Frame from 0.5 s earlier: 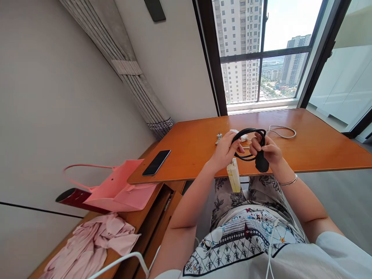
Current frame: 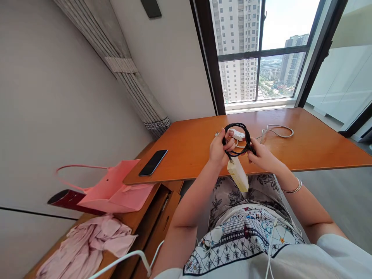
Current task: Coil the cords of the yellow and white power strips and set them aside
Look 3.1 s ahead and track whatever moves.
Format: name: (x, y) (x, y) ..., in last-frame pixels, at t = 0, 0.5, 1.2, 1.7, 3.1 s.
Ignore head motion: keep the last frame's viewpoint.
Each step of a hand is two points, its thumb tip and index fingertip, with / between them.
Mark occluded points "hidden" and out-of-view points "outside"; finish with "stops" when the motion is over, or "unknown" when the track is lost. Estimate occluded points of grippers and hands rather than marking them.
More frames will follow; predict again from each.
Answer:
yellow power strip with black cord: (238, 175) (235, 173) (238, 168) (255, 145) (246, 146)
left hand: (226, 121)/(226, 138) (223, 117)/(222, 137) (201, 114)/(207, 132) (214, 118)/(217, 138) (250, 145)/(246, 144)
right hand: (246, 154)/(240, 141) (249, 149)/(249, 136) (236, 168)/(236, 161) (248, 152)/(248, 142) (245, 139)/(244, 135)

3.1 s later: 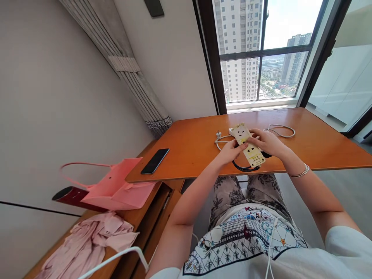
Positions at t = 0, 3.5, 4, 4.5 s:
yellow power strip with black cord: (248, 146) (279, 114) stops
left hand: (252, 144)/(247, 144) (246, 156)/(248, 153) stops
right hand: (247, 139)/(245, 134) (284, 125)/(284, 124) (279, 119)/(282, 117) (279, 120)/(279, 119)

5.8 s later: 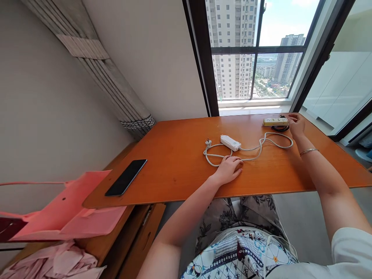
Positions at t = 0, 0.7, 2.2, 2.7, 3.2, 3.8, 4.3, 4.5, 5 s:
yellow power strip with black cord: (275, 122) (286, 135) stops
white power strip with white cord: (231, 143) (231, 143) hidden hidden (266, 109) (230, 179) (234, 193) (247, 197) (228, 170)
left hand: (241, 169)/(243, 165) (241, 166)/(243, 164) (188, 154)/(186, 156) (202, 150)/(205, 148) (232, 133)/(231, 122) (234, 140)/(238, 144) (238, 161)/(248, 160) (240, 170)/(247, 163) (224, 147)/(226, 138)
right hand: (289, 119)/(287, 116) (253, 156)/(251, 153) unknown

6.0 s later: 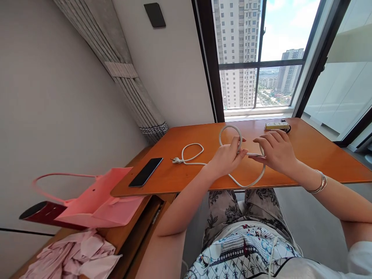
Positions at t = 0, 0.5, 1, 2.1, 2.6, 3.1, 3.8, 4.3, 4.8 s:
white power strip with white cord: hidden hidden hidden (224, 184) (213, 184) (226, 188) (202, 155) (213, 173) (228, 188)
left hand: (247, 150)/(245, 142) (241, 146)/(235, 136) (212, 130)/(208, 137) (218, 126)/(217, 146) (216, 131)/(214, 149) (207, 131)/(212, 147) (165, 127)/(172, 133) (186, 129)/(193, 143) (211, 134)/(216, 153)
right hand: (250, 154)/(252, 141) (259, 164)/(256, 157) (306, 126)/(304, 122) (262, 148)/(239, 148) (273, 128)/(271, 129) (250, 168)/(242, 160) (300, 131)/(297, 130) (271, 139)/(268, 135) (259, 130)/(257, 114)

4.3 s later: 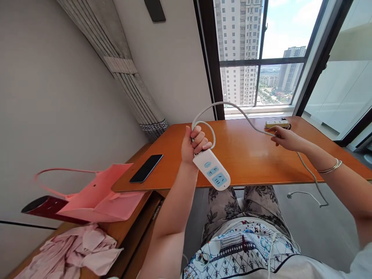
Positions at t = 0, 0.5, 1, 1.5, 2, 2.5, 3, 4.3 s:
white power strip with white cord: (213, 170) (228, 185) (225, 192) (229, 181) (232, 184) (233, 188) (234, 187) (228, 181)
left hand: (186, 125)/(193, 139) (211, 130)/(216, 150) (217, 139)/(217, 158) (228, 141)/(223, 150) (225, 130)/(233, 145) (227, 135)/(228, 147) (224, 134)/(221, 153) (218, 140)/(220, 155)
right hand: (271, 137)/(268, 134) (259, 127)/(258, 111) (248, 134)/(239, 128) (247, 136)/(237, 128) (242, 135)/(233, 128) (243, 136)/(236, 134) (244, 138)/(236, 140) (244, 165)/(236, 161)

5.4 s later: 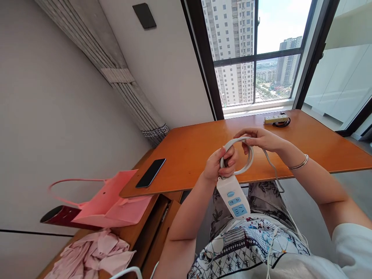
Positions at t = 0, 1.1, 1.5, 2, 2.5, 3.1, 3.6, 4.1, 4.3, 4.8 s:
white power strip with white cord: (234, 197) (234, 190) (231, 192) (232, 193) (233, 195) (234, 189) (231, 180) (231, 186) (231, 186) (224, 182)
left hand: (228, 143)/(224, 158) (218, 135)/(223, 151) (224, 139)/(226, 155) (227, 146)/(222, 157) (224, 141)/(227, 154) (213, 137)/(217, 150) (208, 135)/(213, 150) (234, 153)/(237, 159) (240, 154)/(240, 159) (233, 149)/(235, 153)
right hand: (241, 143)/(234, 142) (241, 147)/(233, 140) (247, 141)/(236, 133) (241, 145)/(232, 130) (240, 144)/(231, 132) (243, 160)/(239, 141) (254, 167)/(246, 160) (238, 164)/(239, 162) (237, 162)/(238, 150) (248, 161)/(242, 147)

